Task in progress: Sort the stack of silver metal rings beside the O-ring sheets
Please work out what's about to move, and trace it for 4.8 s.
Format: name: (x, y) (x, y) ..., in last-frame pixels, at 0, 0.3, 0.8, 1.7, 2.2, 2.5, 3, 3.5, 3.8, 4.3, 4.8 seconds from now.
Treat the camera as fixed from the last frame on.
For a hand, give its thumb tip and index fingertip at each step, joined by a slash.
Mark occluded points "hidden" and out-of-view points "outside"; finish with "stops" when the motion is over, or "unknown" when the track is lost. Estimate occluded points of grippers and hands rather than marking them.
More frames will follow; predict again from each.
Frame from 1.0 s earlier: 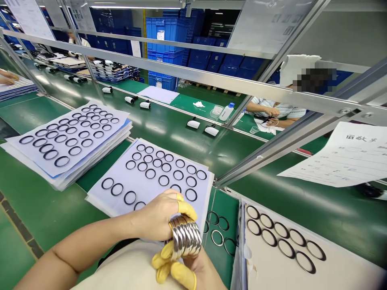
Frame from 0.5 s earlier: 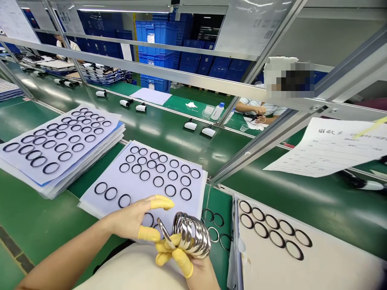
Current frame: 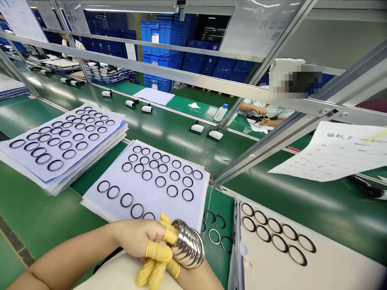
stack of silver metal rings: (188, 244) (200, 245) (187, 248) (181, 232) (180, 234) (185, 238) (191, 238) (186, 243) (186, 241) (187, 246) (181, 248)
left hand: (172, 254)/(171, 269) (175, 268)/(181, 284) (174, 234)/(177, 266) (176, 235)/(182, 231) (161, 243)/(159, 244) (158, 263)/(174, 261) (169, 260)/(167, 268) (186, 238)/(182, 251) (183, 237)/(187, 249) (176, 229)/(182, 241) (160, 235)/(156, 247)
right hand: (161, 260)/(155, 234) outside/(163, 232) outside/(178, 212) (173, 265)/(160, 252) (164, 246)/(156, 242) (167, 244)/(161, 236) (183, 281)/(173, 210) (170, 281)/(178, 214) (181, 280)/(172, 244) (181, 283)/(166, 268) outside/(162, 254)

